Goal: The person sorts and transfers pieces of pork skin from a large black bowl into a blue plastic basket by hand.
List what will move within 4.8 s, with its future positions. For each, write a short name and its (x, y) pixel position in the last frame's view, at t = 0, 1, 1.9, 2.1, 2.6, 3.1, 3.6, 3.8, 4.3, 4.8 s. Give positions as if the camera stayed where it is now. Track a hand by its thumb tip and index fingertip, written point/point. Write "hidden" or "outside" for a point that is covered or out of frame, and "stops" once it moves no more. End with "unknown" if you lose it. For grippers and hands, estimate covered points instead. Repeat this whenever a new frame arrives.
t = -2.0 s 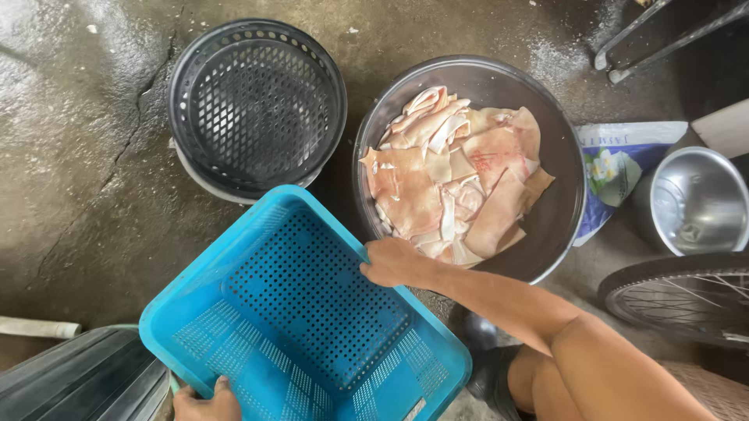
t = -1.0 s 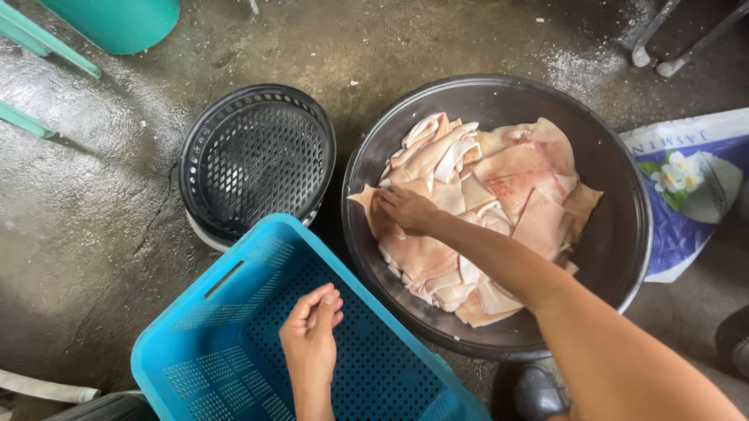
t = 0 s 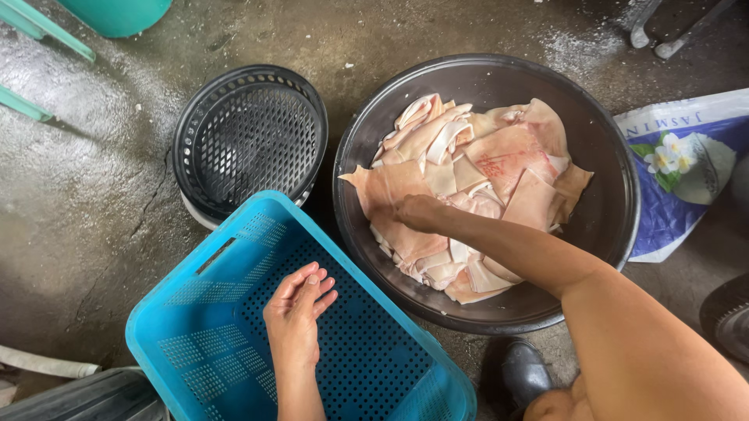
scored pork skin sheet with pointed corner: (392, 205) (392, 205) (392, 205) (392, 205) (392, 195) (391, 173) (454, 116) (457, 117) (392, 124) (257, 283)
left hand: (314, 276)/(317, 267) (321, 278)/(324, 269) (347, 189)/(346, 185) (343, 181)/(341, 179) (335, 197)/(332, 186) (348, 189)/(336, 178) (380, 182)/(407, 182) (380, 182)/(429, 151) (312, 173)/(272, 137) (215, 316)/(187, 304)
right hand: (402, 220)/(394, 218) (410, 231)/(400, 213) (418, 227)/(416, 228) (410, 227)/(412, 229) (420, 222)/(412, 220) (422, 199)/(409, 196) (456, 107)/(440, 110) (484, 84)/(457, 85) (443, 104)/(425, 99) (304, 236)/(289, 200)

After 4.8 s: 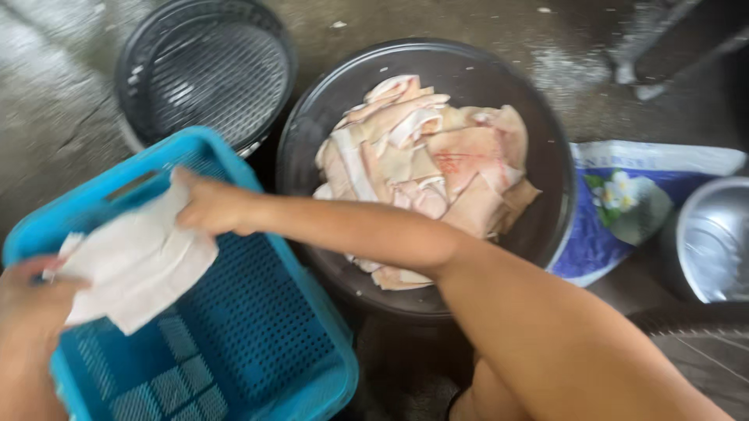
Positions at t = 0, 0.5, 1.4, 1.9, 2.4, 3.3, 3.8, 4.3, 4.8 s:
scored pork skin sheet with pointed corner: (138, 263) (205, 278) stops
long rectangular pork skin piece: (474, 210) (451, 234) (418, 164) (378, 176) (241, 200) (268, 375) stops
left hand: (89, 292)/(57, 276) (200, 215)/(205, 207) (369, 229)/(350, 201) (357, 206)/(357, 200) (62, 299)/(86, 261) (256, 253)/(260, 252) (324, 191)/(327, 190) (316, 176)/(320, 175) (313, 182)/(318, 181)
right hand: (187, 223)/(184, 181) (410, 217)/(400, 213) (418, 140)/(404, 139) (391, 108)/(376, 101) (258, 179)/(249, 175) (360, 223)/(349, 224) (388, 209)/(385, 197) (360, 193)/(375, 174) (360, 200)/(357, 156)

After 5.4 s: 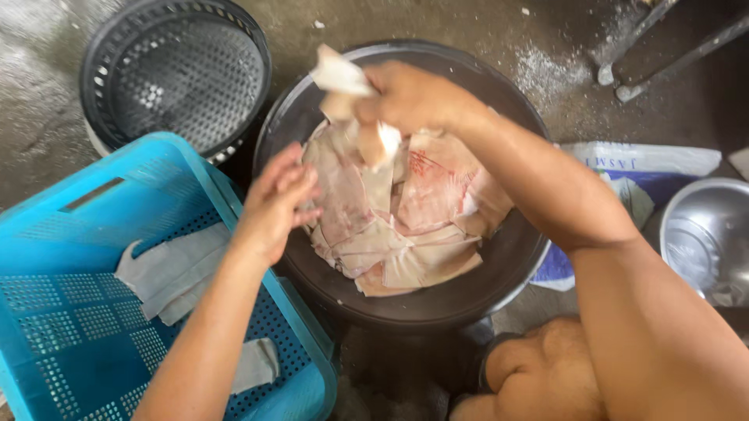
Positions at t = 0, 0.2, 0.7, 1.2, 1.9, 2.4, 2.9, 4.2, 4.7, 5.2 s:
bunch of narrow pork skin strips: (355, 105) (300, 103) (159, 172) (161, 326) (261, 316) stops
pink-streaked pork skin piece: hidden hidden (329, 188) (329, 188) (329, 188) (327, 200) (287, 168) (290, 122) (221, 235) (263, 374)
left hand: (310, 173)/(301, 150) (288, 136)/(275, 93) (70, 188)/(99, 159) (52, 351)/(54, 356) (297, 179)/(304, 176) (341, 208)/(315, 151) (282, 158)/(292, 166) (191, 157)/(195, 127) (16, 315)/(12, 270) (97, 380)/(103, 381)
right hand: (355, 110)/(353, 109) (306, 104)/(308, 92) (100, 192)/(84, 174) (110, 363)/(78, 361) (358, 233)/(331, 190) (339, 180)/(334, 177) (360, 253)/(341, 229) (282, 150)/(247, 134) (171, 258)/(157, 230) (212, 280)/(191, 278)

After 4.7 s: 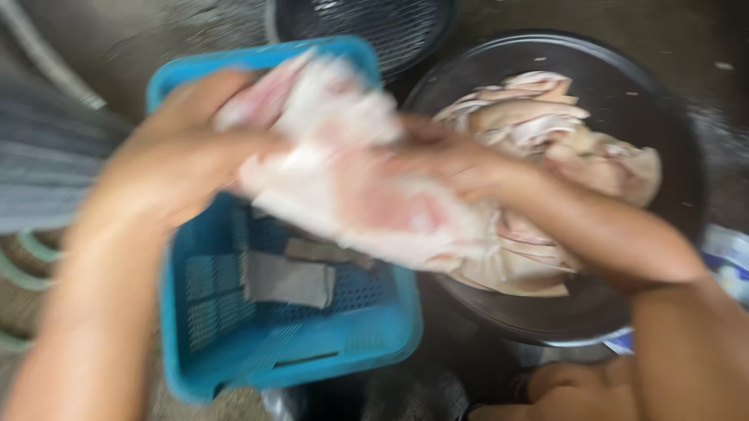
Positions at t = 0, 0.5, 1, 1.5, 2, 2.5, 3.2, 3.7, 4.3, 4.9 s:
pink-streaked pork skin piece: (357, 164) (323, 302) stops
pale pork skin piece with thin tail: (457, 198) (457, 198) (442, 199) (469, 180) (507, 151) (491, 117) (481, 102) (531, 141) (552, 106) (397, 84)
left hand: (277, 149)/(271, 109) (255, 236)/(253, 239) (406, 185)/(403, 180) (490, 182)/(493, 146) (527, 159)/(518, 151) (510, 102)/(503, 105) (496, 97)/(488, 106) (558, 127)/(559, 117) (559, 83)/(556, 70) (351, 40)/(327, 23)
right hand: (387, 161)/(366, 131) (378, 198)/(362, 188) (457, 244)/(455, 230) (484, 202)/(474, 194) (542, 156)/(535, 128) (495, 244)/(478, 230) (483, 204)/(479, 201) (570, 98)/(562, 73) (585, 128)/(542, 97) (438, 99)/(418, 76)

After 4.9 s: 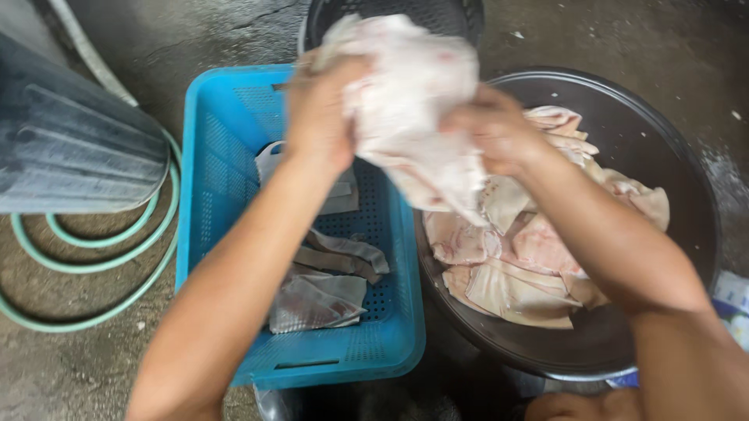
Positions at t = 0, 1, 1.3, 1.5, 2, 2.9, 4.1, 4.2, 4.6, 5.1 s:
pale pork skin piece with thin tail: (410, 105) (338, 191) (338, 191) (338, 191) (338, 191) (338, 191) (338, 191) (338, 191) (338, 191) hidden
small pink pork skin piece: (459, 239) (459, 239) (459, 239) (464, 221) (508, 207) (535, 170) (602, 154) (600, 152) (404, 148) (343, 198)
wide pork skin sheet with red stamp: (544, 243) (544, 243) (544, 243) (544, 243) (544, 243) (596, 237) (594, 140) (587, 141) (374, 140) (335, 197)
left hand: (368, 61)/(347, 43) (354, 109)/(338, 92) (445, 130)/(436, 118) (485, 159)/(483, 144) (522, 207)/(506, 204) (529, 186)/(532, 182) (612, 108)/(607, 56) (599, 110)/(592, 55) (392, 112)/(401, 77) (283, 143)/(274, 122)
right hand: (448, 124)/(431, 100) (439, 155)/(421, 142) (461, 270)/(456, 237) (459, 250)/(458, 241) (531, 192)/(525, 170) (653, 206)/(626, 198) (666, 118)/(670, 82) (660, 111)/(680, 82) (448, 125)/(443, 77) (355, 146)/(347, 95)

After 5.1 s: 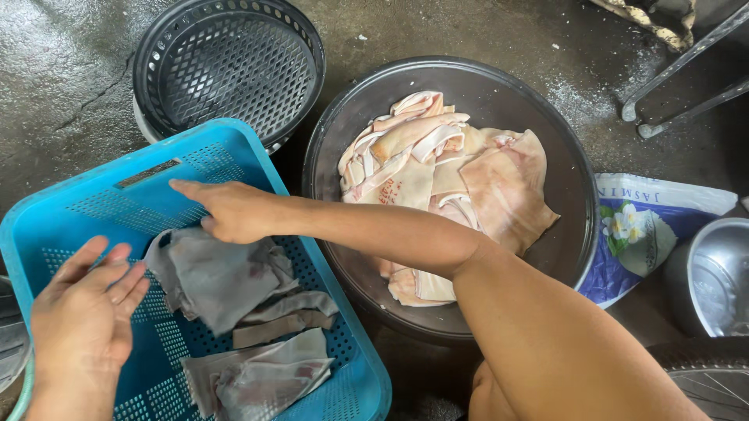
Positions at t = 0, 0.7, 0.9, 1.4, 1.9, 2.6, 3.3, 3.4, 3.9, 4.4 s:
folded pork skin with yellowish end: (415, 134) (415, 134) (415, 134) (415, 134) (415, 134) (416, 145) (455, 154) (445, 157) (424, 143) (383, 181)
left hand: (116, 264)/(98, 243) (375, 162)/(372, 149) (408, 160)/(403, 149) (430, 177)/(426, 170) (407, 185)/(403, 177) (402, 172)/(401, 167) (397, 161)/(398, 160) (396, 161)/(398, 160) (426, 164)/(416, 166) (423, 182)/(416, 176)
right hand: (209, 224)/(173, 179) (456, 179)/(473, 174) (485, 190)/(499, 176) (518, 142)/(503, 153) (453, 151)/(441, 121) (442, 147)/(444, 135) (475, 119)/(466, 116) (469, 159)/(469, 139) (443, 155)/(450, 154) (403, 175)/(405, 168)

